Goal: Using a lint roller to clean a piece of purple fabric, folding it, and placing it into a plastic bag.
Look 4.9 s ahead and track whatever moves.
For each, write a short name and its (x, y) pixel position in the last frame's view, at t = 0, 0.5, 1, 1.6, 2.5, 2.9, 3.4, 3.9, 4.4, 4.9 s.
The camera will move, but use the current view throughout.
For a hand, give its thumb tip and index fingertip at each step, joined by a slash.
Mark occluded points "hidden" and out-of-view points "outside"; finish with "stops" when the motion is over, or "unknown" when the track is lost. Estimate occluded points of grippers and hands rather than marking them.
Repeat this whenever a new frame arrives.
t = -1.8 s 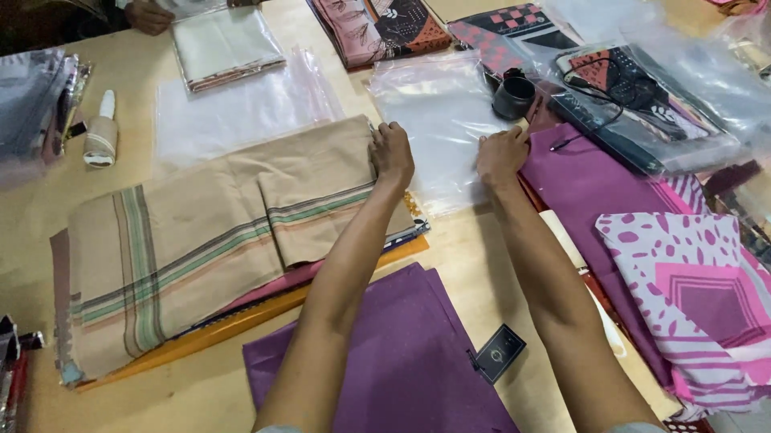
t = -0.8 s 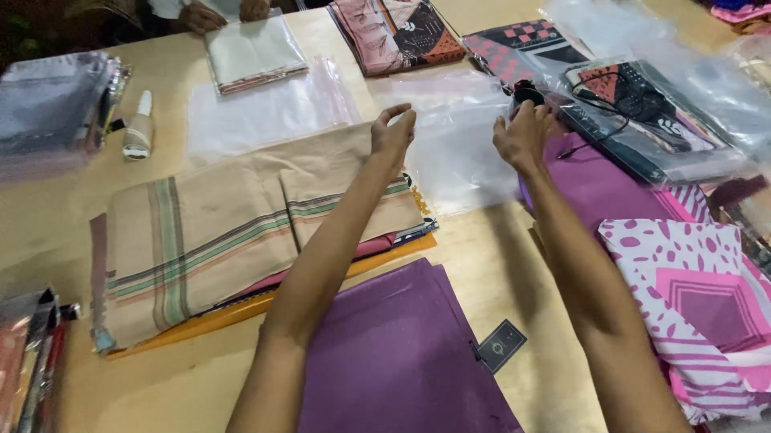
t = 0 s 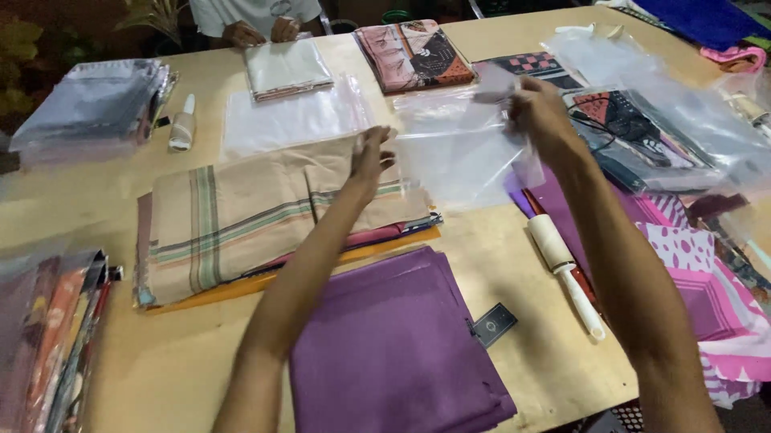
clear plastic zip bag: (464, 150) (397, 364) (365, 353) (331, 330) (366, 340) (320, 297) (307, 306) (304, 313) (287, 340) (266, 323)
left hand: (386, 126)/(382, 127) (314, 309)/(326, 268) (280, 327)/(294, 319) (258, 326)/(269, 317) (292, 323)/(310, 329) (260, 336)/(269, 323) (299, 396)/(308, 381) (309, 397)/(324, 384) (305, 425)/outside (317, 382)/(307, 351)
right hand: (510, 104)/(495, 93) (372, 250)/(361, 253) (382, 262)/(366, 232) (355, 360)/(349, 339) (311, 361)/(298, 334) (288, 389)/(276, 344) (321, 392)/(299, 373) (319, 407)/(302, 387) (329, 341)/(321, 326) (313, 341)/(299, 327)

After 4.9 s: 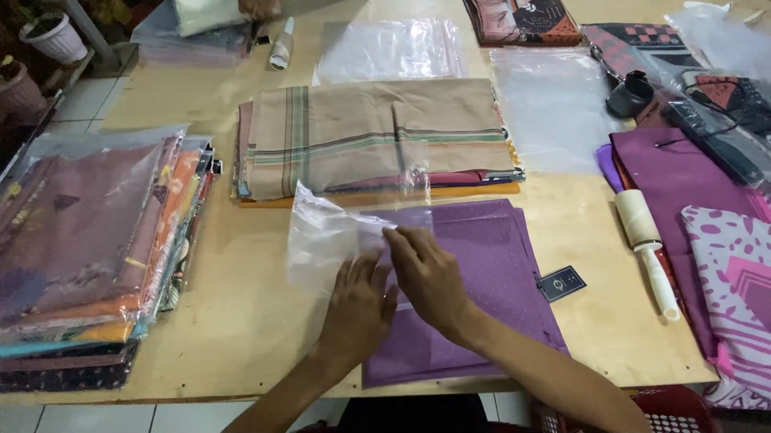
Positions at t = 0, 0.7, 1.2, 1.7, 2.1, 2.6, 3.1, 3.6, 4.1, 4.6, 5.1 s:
clear plastic zip bag: (359, 223) (370, 191) (364, 191) (367, 187) (377, 191) (361, 175) (351, 154) stops
folded purple fabric with tag: (458, 291) (458, 291) (458, 291) (458, 291) (458, 291) (458, 291) (458, 291) (451, 292) (463, 293) (455, 290) (431, 256)
left hand: (393, 286)/(388, 257) (383, 214)/(379, 181) (380, 230)/(353, 189) (379, 237)/(364, 205) (371, 226)/(371, 190) (360, 206)/(342, 157) (380, 257)/(385, 224) (389, 262)/(367, 216) (396, 278)/(411, 242) (390, 320)/(381, 292) (342, 289)/(352, 285)
right hand: (396, 250)/(388, 232) (387, 254)/(383, 234) (384, 224)/(388, 210) (377, 230)/(387, 193) (393, 181)/(422, 151) (383, 223)/(373, 201) (406, 247)/(396, 226) (422, 254)/(421, 229) (392, 223)/(398, 231) (398, 217)/(397, 214) (524, 185)/(528, 175)

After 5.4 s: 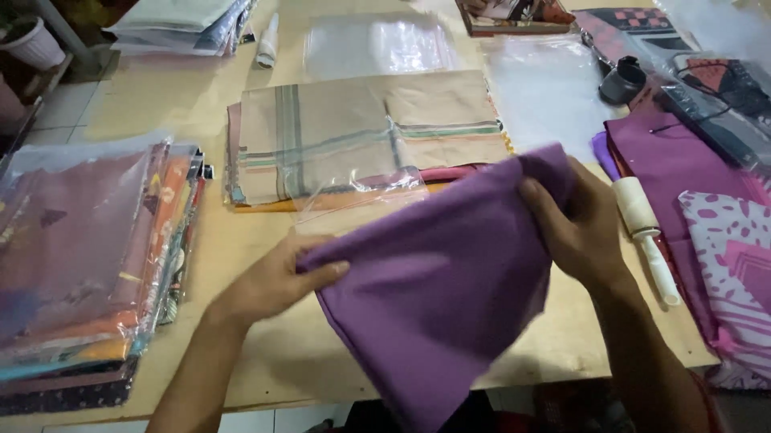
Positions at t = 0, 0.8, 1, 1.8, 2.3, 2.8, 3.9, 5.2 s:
clear plastic zip bag: (349, 154) (349, 154) (349, 154) (349, 154) (353, 150) (375, 185) (398, 169) (423, 227)
folded purple fabric with tag: (440, 283) (453, 327) (439, 320) (432, 345) (441, 336) (439, 332) (419, 269) (450, 301)
left hand: (342, 274)/(348, 274) (350, 280)/(355, 285) (350, 265)/(350, 275) (387, 251)/(394, 249) (349, 218)/(351, 209) (390, 245)/(400, 241) (368, 217)/(356, 189) (415, 311)/(415, 289)
right hand: (532, 186)/(531, 179) (473, 234)/(474, 237) (447, 228)/(448, 226) (378, 296)/(393, 276) (405, 267)/(414, 257) (386, 255)/(398, 253) (389, 197)/(399, 170) (450, 220)/(446, 210)

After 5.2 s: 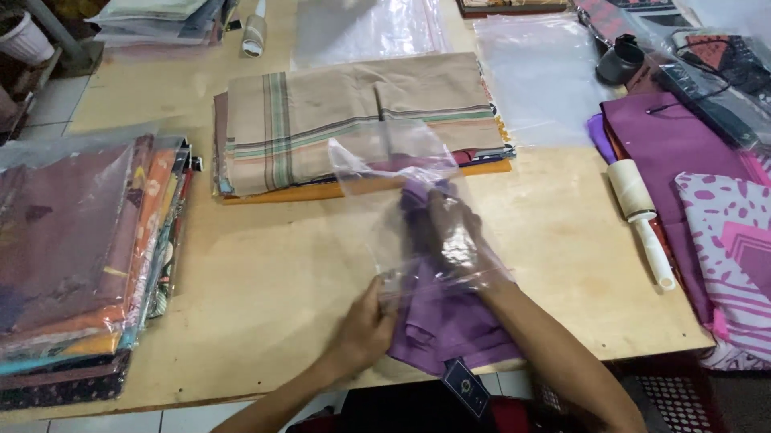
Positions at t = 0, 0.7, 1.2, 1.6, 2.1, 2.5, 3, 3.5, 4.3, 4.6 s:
clear plastic zip bag: (412, 214) (410, 231) (409, 243) (396, 244) (400, 232) (399, 233) (398, 231) (410, 266) stops
folded purple fabric with tag: (443, 289) (453, 309) (458, 318) (443, 310) (444, 294) (441, 299) (423, 268) (417, 301) (413, 275) (410, 275)
left hand: (403, 300)/(404, 277) (419, 344)/(383, 285) (400, 355)/(379, 288) (402, 360)/(374, 290) (402, 351)/(376, 281) (396, 349)/(375, 280) (387, 335)/(375, 295) (379, 394)/(378, 343) (393, 395)/(418, 356) (400, 397)/(423, 351)
right hand: (442, 207)/(437, 197) (375, 245)/(374, 238) (406, 247)/(394, 231) (430, 223)/(416, 214) (436, 222)/(410, 211) (374, 234)/(366, 227) (365, 229)/(357, 202) (368, 257)/(369, 219) (377, 238)/(358, 216) (344, 271)/(337, 236)

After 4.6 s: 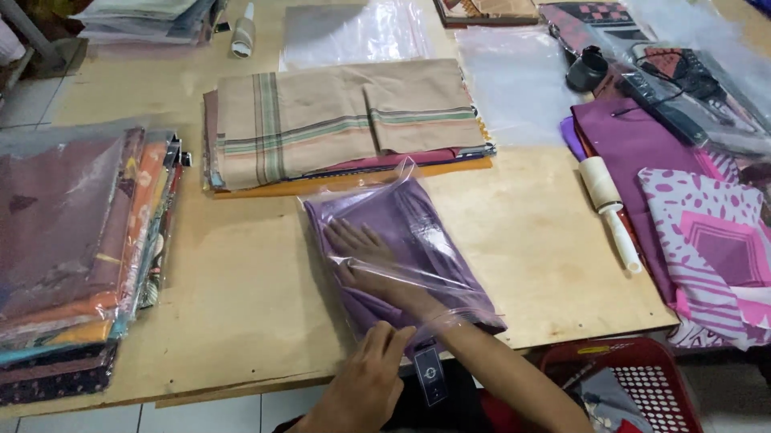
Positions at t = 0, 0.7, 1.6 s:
left hand: (390, 377)/(412, 331) (405, 361)/(425, 333) (404, 353)/(423, 337)
right hand: (333, 258)/(326, 226) (357, 276)/(341, 254) (319, 235)/(318, 203)

